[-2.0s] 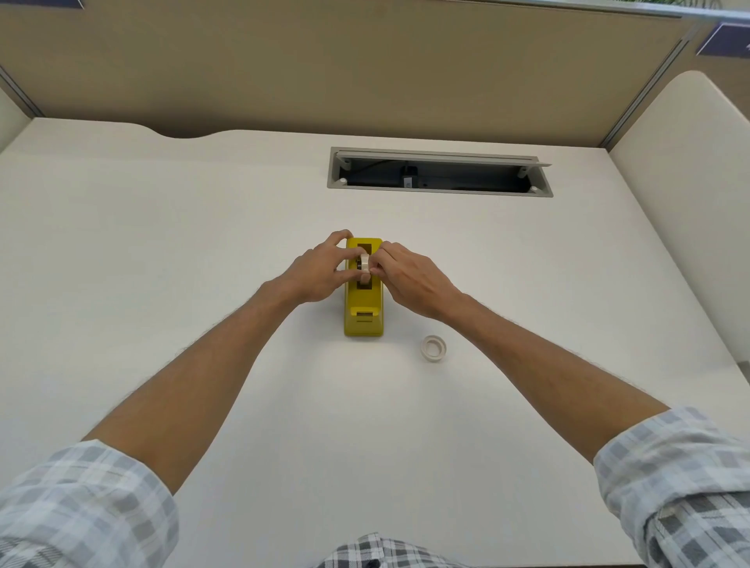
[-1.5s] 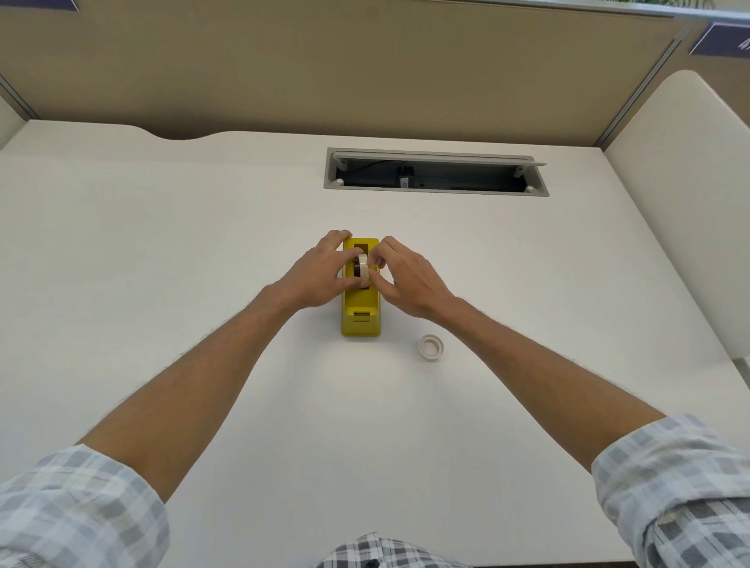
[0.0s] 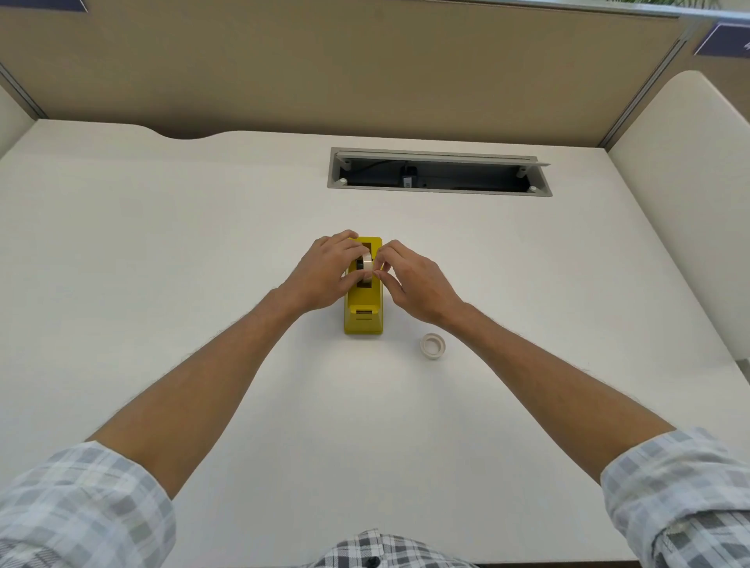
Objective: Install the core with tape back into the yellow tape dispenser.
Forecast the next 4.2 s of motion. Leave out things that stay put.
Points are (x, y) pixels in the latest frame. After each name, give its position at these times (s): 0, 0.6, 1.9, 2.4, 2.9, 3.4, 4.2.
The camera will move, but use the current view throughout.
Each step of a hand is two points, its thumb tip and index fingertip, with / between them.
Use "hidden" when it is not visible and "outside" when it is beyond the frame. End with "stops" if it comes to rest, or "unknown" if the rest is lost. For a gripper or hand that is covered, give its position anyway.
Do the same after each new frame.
left hand: (368, 271)/(366, 255) (367, 275)/(370, 254) (358, 278)/(364, 253) (368, 278)/(369, 250) (369, 278)/(369, 250) (369, 278)/(372, 251) (370, 281)/(362, 238)
right hand: (378, 269)/(379, 267) (378, 282)/(378, 281) (379, 286)/(379, 288) (380, 286)/(378, 283) (380, 282)/(379, 281) (378, 268)/(377, 265) (369, 254)/(373, 232)

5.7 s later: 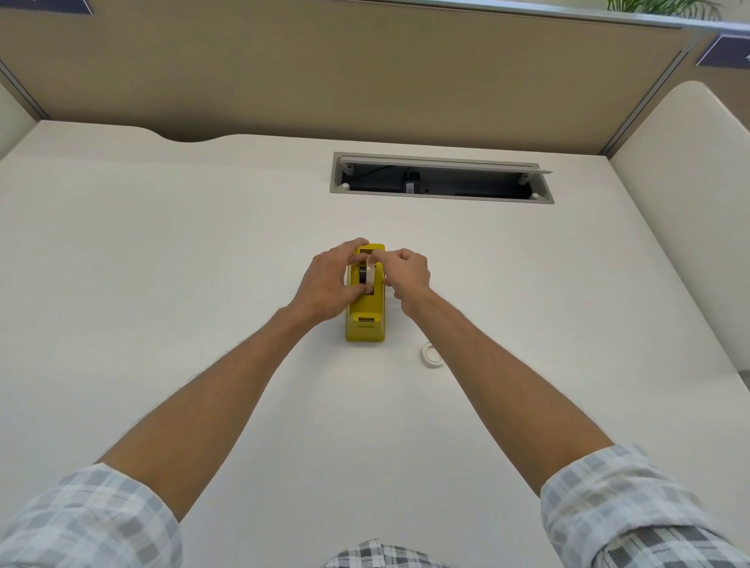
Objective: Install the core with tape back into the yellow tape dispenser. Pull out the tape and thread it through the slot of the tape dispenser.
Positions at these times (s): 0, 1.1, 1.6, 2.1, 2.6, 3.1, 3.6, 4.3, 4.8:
tape roll on black core: (369, 274) (366, 272) (368, 266) (369, 266) (373, 262) (370, 266) (375, 257) (370, 260) (369, 265)
left hand: (373, 289)/(363, 239) (361, 297)/(351, 250) (363, 297)/(351, 250) (372, 285)/(360, 249) (374, 281)/(379, 269) (375, 278)/(381, 264) (378, 285)/(365, 242) (364, 278)/(365, 243) (364, 284)/(367, 252)
right hand: (370, 257)/(382, 263) (361, 286)/(363, 256) (364, 280)/(367, 249) (363, 283)/(371, 253) (360, 276)/(383, 260) (376, 271)/(373, 253) (374, 263)/(380, 259) (363, 266)/(370, 269) (363, 271)/(369, 274)

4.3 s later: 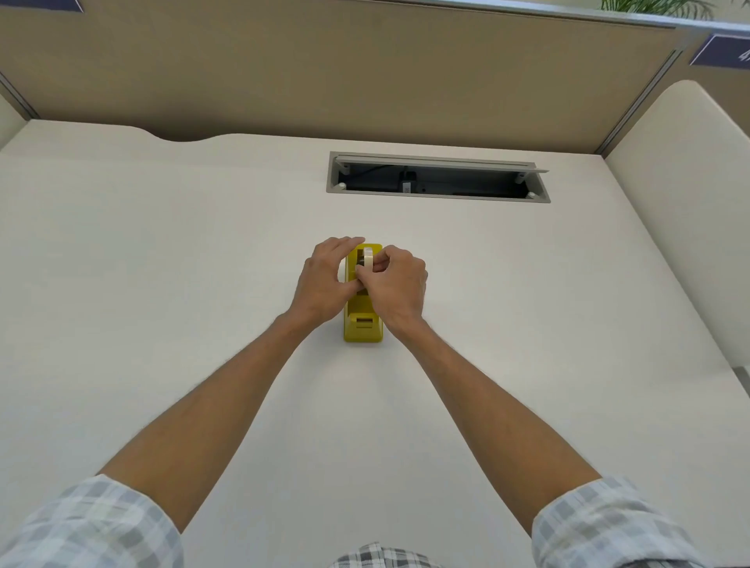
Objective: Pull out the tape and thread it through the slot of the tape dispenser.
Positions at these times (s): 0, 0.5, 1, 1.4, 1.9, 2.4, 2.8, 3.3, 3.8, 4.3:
left hand: (362, 278)/(362, 243) (361, 285)/(364, 252) (360, 283)/(365, 252) (362, 289)/(365, 260) (368, 277)/(368, 258) (370, 286)/(366, 256) (370, 287)/(367, 259) (370, 283)/(366, 253) stops

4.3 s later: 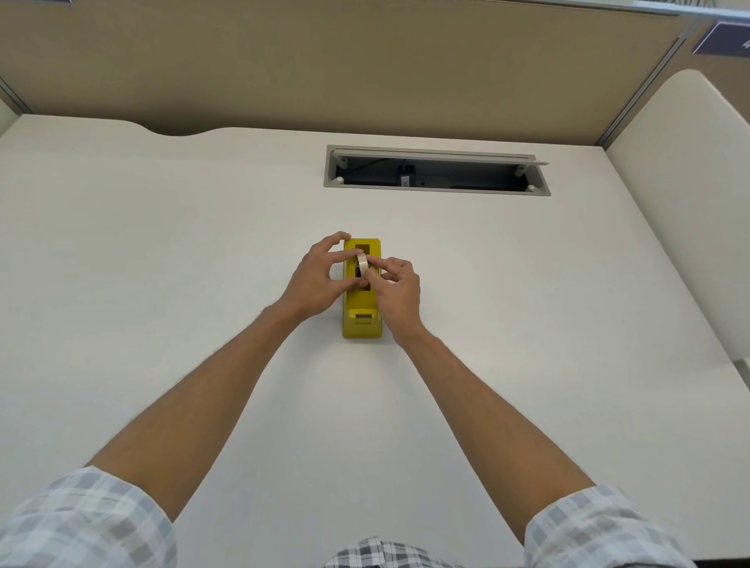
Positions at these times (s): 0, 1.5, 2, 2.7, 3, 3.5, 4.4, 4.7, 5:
right hand: (364, 267)/(366, 258) (374, 272)/(377, 279) (370, 271)/(375, 276) (372, 270)/(374, 275) (372, 267)/(372, 272) (375, 269)/(373, 273) (376, 272)/(372, 275) (370, 272)/(372, 278) (365, 262)/(367, 263)

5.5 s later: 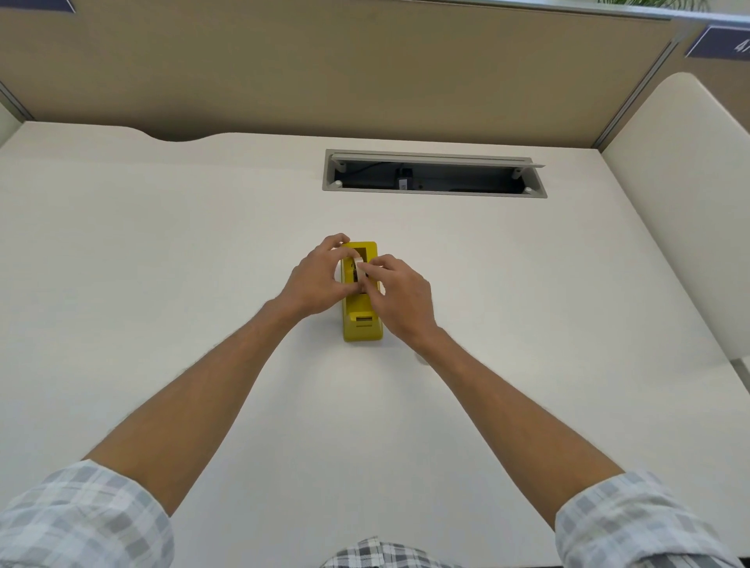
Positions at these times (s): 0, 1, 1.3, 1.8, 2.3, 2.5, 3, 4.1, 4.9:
left hand: (365, 283)/(359, 259) (364, 282)/(359, 257) (364, 281)/(358, 258) (367, 280)/(356, 244) (368, 283)/(358, 258) (367, 285)/(358, 257) stops
right hand: (364, 274)/(360, 269) (373, 272)/(371, 275) (368, 268)/(370, 270) (359, 264)/(360, 264) (356, 260)/(363, 265) (355, 258)/(361, 267) (360, 266)/(361, 261) (357, 263)/(360, 267) (355, 252)/(363, 267)

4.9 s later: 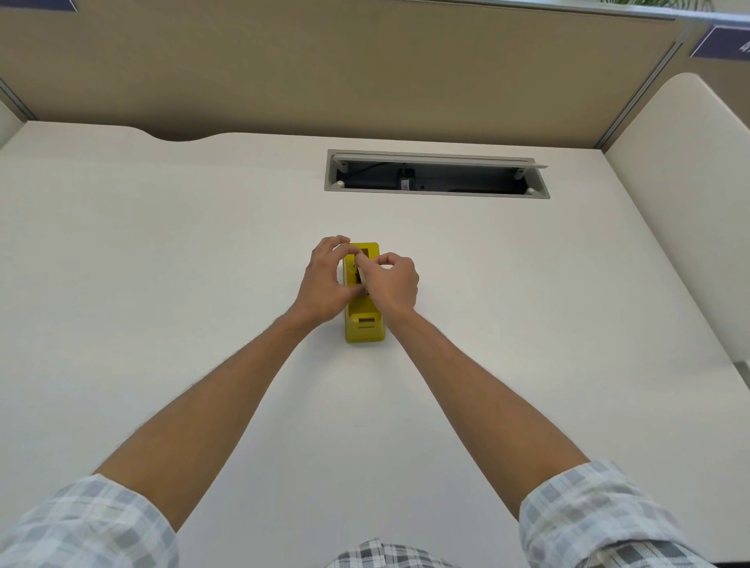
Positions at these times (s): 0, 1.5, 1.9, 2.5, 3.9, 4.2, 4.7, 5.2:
right hand: (357, 253)/(365, 268) (363, 267)/(365, 263) stops

